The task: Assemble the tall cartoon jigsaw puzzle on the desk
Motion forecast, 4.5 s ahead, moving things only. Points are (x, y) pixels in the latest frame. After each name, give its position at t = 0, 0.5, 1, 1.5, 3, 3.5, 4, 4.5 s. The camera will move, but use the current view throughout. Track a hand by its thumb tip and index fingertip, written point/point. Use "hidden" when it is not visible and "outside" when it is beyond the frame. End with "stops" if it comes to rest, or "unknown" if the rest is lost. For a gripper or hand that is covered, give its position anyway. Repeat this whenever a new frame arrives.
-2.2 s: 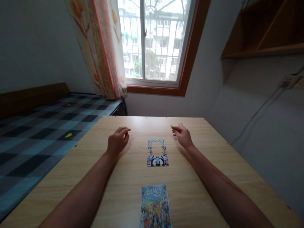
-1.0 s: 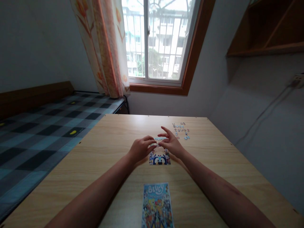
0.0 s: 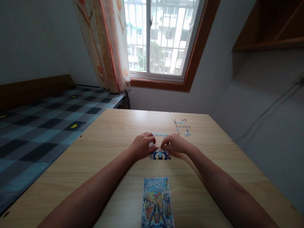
left hand: (156, 148)/(155, 145) (155, 149)/(153, 146) (156, 149)/(152, 147) (157, 149)/(153, 148) (140, 127)/(138, 134) (140, 128)/(137, 135) stops
right hand: (164, 148)/(160, 149) (162, 149)/(159, 151) (163, 150)/(160, 153) (166, 145)/(164, 148) (198, 124)/(196, 122) (195, 122)/(194, 121) (179, 119)/(180, 117) (181, 125)/(180, 123)

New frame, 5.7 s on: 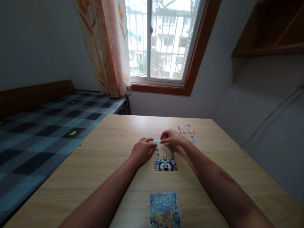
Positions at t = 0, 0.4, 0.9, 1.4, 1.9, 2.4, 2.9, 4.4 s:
light blue puzzle piece: (161, 142) (160, 142) (160, 142) (164, 135) (160, 144) (168, 136) (198, 137) hidden
left hand: (155, 147)/(157, 146) (155, 147)/(158, 146) (155, 147)/(158, 147) (155, 147)/(158, 147) (155, 147)/(158, 146) (156, 147)/(158, 146) (153, 142)/(155, 141) (152, 142)/(153, 140)
right hand: (161, 143)/(161, 141) (161, 142)/(160, 140) (161, 142)/(160, 141) (165, 136)/(163, 136) (162, 144)/(160, 143) (168, 137)/(168, 137) (199, 138)/(198, 137) (193, 142)/(190, 139)

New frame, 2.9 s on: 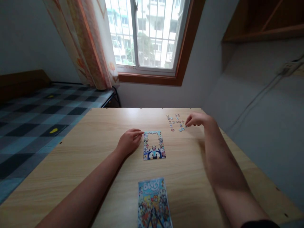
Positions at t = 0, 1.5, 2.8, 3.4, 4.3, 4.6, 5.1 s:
blue and white puzzle piece: (181, 130) (180, 129) (156, 134) stops
right hand: (187, 127)/(186, 127) (182, 131)/(178, 129) (157, 134)/(155, 133) (156, 134)/(155, 133) (172, 109)/(172, 110) (190, 103)/(189, 103) (188, 111)/(186, 110)

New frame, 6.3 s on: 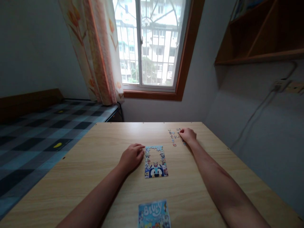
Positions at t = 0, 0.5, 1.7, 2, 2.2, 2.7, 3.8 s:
blue and white puzzle piece: (180, 133) (155, 140) (150, 148) (153, 149) stops
left hand: (143, 151)/(145, 149) (143, 149)/(146, 149) (149, 148)/(151, 148) (152, 149)/(153, 149) (152, 149)/(153, 149) (152, 150)/(153, 149) (153, 148)/(152, 151)
right hand: (180, 133)/(180, 133) (157, 138)/(155, 138) (161, 143)/(159, 142) (161, 146)/(158, 146) (160, 147)/(158, 147) (160, 148)/(157, 148) (158, 150)/(156, 150)

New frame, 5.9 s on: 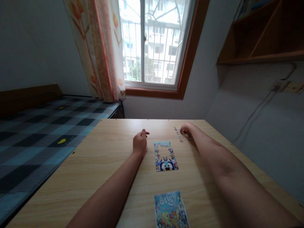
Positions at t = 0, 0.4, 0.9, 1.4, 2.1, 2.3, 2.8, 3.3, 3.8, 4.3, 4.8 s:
pale blue lettered puzzle piece: (181, 132) (178, 126) (163, 129) (158, 143) (159, 145) stops
left hand: (144, 129)/(149, 134) (146, 129)/(150, 135) (150, 132)/(151, 138) (152, 138)/(152, 136) (154, 142)/(154, 138) (154, 142)/(154, 139) (153, 141)/(155, 140) (155, 140)/(155, 140) (155, 138)/(154, 138) (154, 137)/(154, 138) (153, 136)/(152, 137)
right hand: (177, 128)/(179, 127) (176, 126)/(177, 126) (163, 131)/(164, 130) (160, 144)/(157, 143) (160, 144)/(159, 143) (160, 144)/(159, 143) (160, 136)/(160, 136) (181, 111)/(179, 110) unknown

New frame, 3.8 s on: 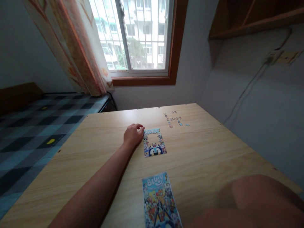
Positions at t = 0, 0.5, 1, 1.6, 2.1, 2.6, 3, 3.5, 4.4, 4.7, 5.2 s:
light blue puzzle piece: (188, 125) (188, 125) (188, 125) (183, 123) (148, 134) stops
left hand: (143, 128)/(143, 128) (142, 127)/(143, 128) (141, 126)/(141, 127) (141, 127)/(142, 127) (144, 131)/(144, 129) (146, 134)/(146, 132) (146, 133)/(146, 133) (147, 134)/(146, 133) (138, 125)/(133, 131) (135, 125)/(130, 131) (133, 123)/(129, 130)

